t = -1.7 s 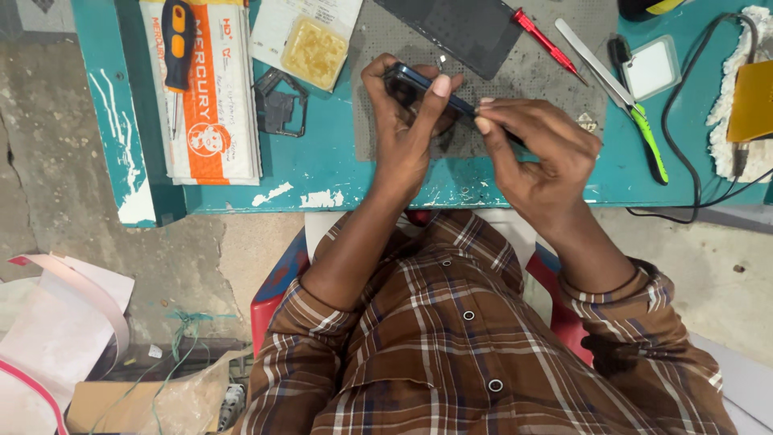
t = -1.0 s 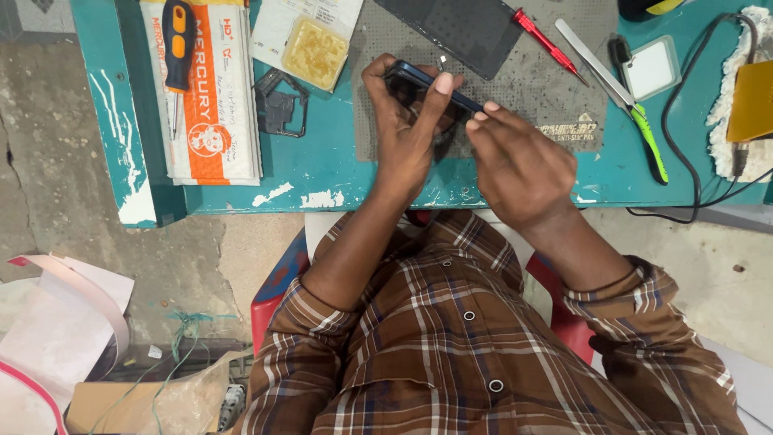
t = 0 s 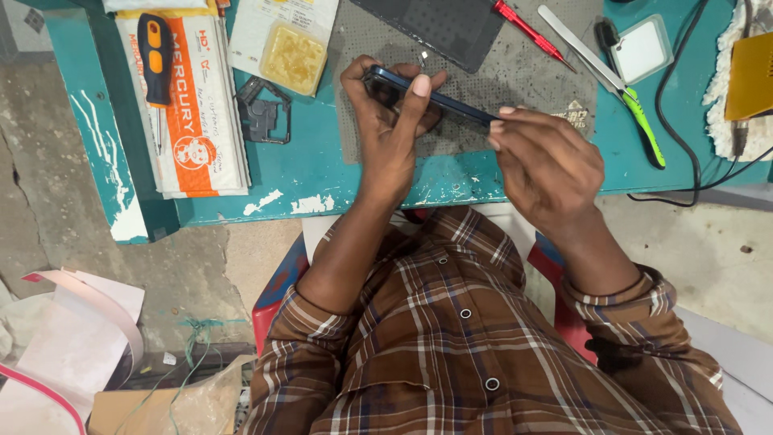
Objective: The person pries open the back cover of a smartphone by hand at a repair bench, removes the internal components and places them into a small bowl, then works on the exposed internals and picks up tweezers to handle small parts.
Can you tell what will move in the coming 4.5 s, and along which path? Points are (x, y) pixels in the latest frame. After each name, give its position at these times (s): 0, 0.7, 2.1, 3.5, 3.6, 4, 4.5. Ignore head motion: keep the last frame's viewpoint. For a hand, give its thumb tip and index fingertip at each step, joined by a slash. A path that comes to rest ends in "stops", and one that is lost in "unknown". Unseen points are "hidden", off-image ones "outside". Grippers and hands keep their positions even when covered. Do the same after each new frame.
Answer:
smartphone body with battery: (440, 104) (439, 115) (409, 122) (384, 203) (386, 202) (433, 138) (473, 101)
dark phone back frame: (442, 100) (437, 112) (448, 69) (373, 46) stops
left hand: (422, 84)/(381, 59) (407, 111)/(365, 63) (295, 104)/(369, 52) (258, 193)/(333, 137) (261, 188)/(335, 132) (311, 130)/(369, 85) (342, 145)/(399, 105)
right hand: (500, 131)/(499, 130) (473, 148)/(490, 118) (478, 121)/(488, 97) unknown

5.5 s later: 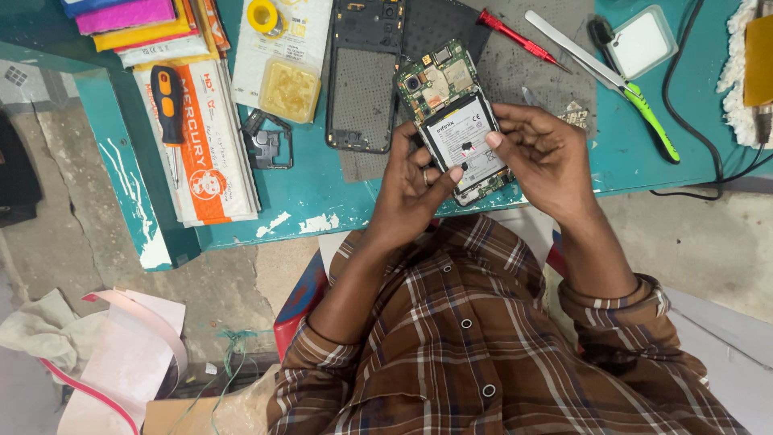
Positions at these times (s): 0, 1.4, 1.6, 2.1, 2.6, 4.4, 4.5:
smartphone body with battery: (455, 123) (460, 114) (456, 104) stops
left hand: (459, 173)/(430, 118) (364, 166)/(366, 154) (369, 166)/(365, 154) (379, 165)/(360, 153) (391, 203)/(348, 214) (389, 192)/(350, 207) (390, 192)/(351, 208)
right hand: (492, 138)/(492, 110) (484, 128)/(502, 113) (462, 162)/(491, 135) (459, 186)/(491, 151) (563, 201)/(528, 203) unknown

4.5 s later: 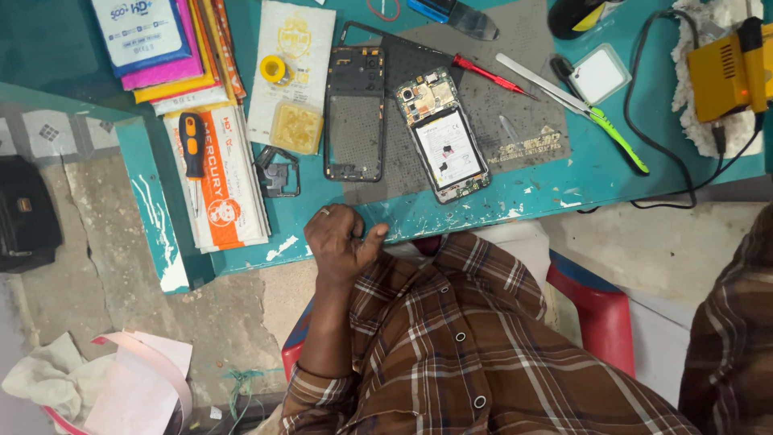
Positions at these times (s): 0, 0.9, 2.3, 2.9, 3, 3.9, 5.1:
white plastic bowl: hidden (427, 212) (423, 214) (438, 219) (441, 220) (438, 219) (403, 204)
clear round lid: hidden (425, 209) (559, 149) (520, 137) stops
black speaker module: hidden hidden hidden hidden hidden (423, 210) (475, 175)
left hand: (389, 220)/(353, 237) (447, 274)/(396, 168) (446, 258)/(386, 175) (455, 259)/(410, 178) (457, 258)/(414, 179) (455, 263)/(409, 176) (441, 245)/(356, 180)

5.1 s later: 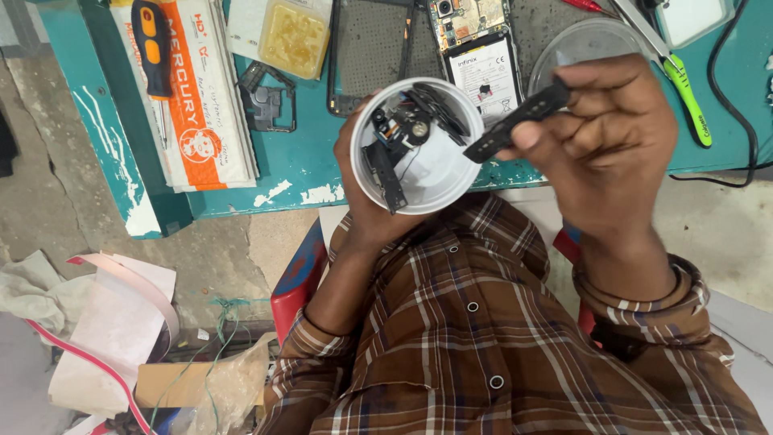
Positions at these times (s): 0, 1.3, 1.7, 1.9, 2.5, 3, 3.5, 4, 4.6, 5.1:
white plastic bowl: (417, 146) (394, 144) (393, 143) (392, 141) (394, 139) (436, 148) (451, 151) (456, 152) (452, 150) (447, 146)
black speaker module: (517, 121) (497, 146) (493, 147) (491, 145) (486, 146) (473, 142) hidden hidden hidden hidden
left hand: (454, 197)/(364, 111) (446, 188)/(336, 123) (444, 188)/(333, 123) (443, 187)/(331, 121) (441, 187)/(335, 119) (466, 197)/(385, 108) (477, 190)/(416, 105) (476, 189)/(425, 105) (479, 201)/(421, 98) (476, 201)/(405, 98)
right hand: (528, 121)/(562, 73) (513, 148)/(539, 129) (508, 167)/(498, 152) (515, 170)/(493, 150) (516, 173)/(493, 147) (496, 175)/(500, 157) (441, 173)/(419, 141) (440, 171)/(423, 146) (453, 145)/(428, 128) (470, 178)/(457, 158)

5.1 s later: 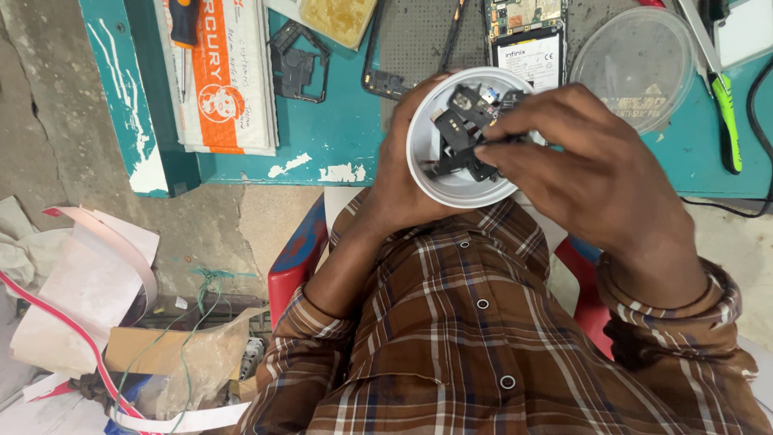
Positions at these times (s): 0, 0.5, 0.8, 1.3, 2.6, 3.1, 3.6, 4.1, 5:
white plastic bowl: (475, 138) (408, 122) (423, 135) stops
black speaker module with red mark: (507, 135) (625, 100) (557, 127) (473, 145) (525, 118) (513, 138) (501, 176) (513, 143) (519, 142)
left hand: (490, 198)/(436, 83) (448, 177)/(348, 95) (443, 172)/(369, 104) (457, 184)/(412, 120) (418, 39)/(399, 37) (423, 117)/(401, 99) (463, 178)/(457, 148) (481, 181)/(479, 165) (483, 166)/(495, 147)
right hand: (495, 174)/(487, 151) (640, 128)/(652, 110) (584, 146)/(585, 137) (504, 161)/(506, 143) (548, 140)/(551, 133) (535, 157)/(540, 145) (524, 201)/(528, 187) (542, 168)/(533, 147) (536, 156)/(545, 129)

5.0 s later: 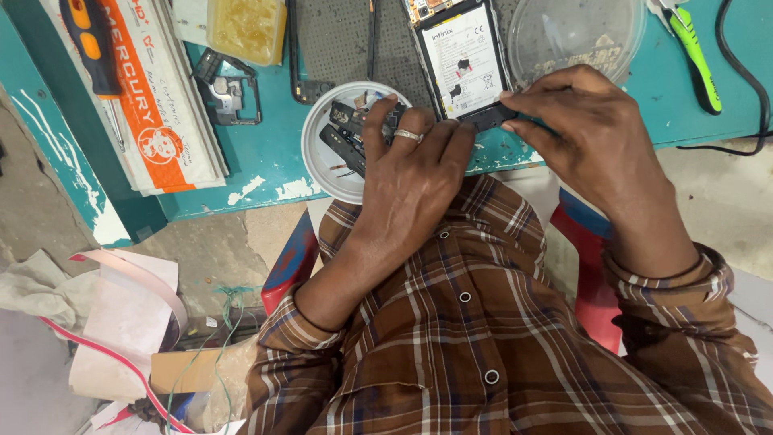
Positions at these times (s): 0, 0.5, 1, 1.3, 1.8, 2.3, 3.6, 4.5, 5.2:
black speaker module with red mark: (486, 117) (492, 116) (396, 33) outside (422, 126) hidden hidden hidden hidden
black module with silver patch: hidden hidden hidden hidden hidden hidden (412, 148) (493, 108) (487, 103)
left hand: (453, 149)/(461, 127) (473, 141)/(469, 89) (356, 43)/(347, 23) (328, 4)/(316, 10) (343, 92)/(321, 94) (370, 146)/(340, 112) (401, 163)/(392, 130) (370, 148)/(377, 113) (368, 145)/(342, 109)
right hand: (508, 128)/(511, 98) (516, 130)/(525, 99) (448, 37)/(465, 17) (476, 8)/outside (461, 134)/(472, 115) (432, 135)/(386, 93) (436, 159)/(439, 151) (519, 128)/(509, 112) (493, 132)/(506, 107)

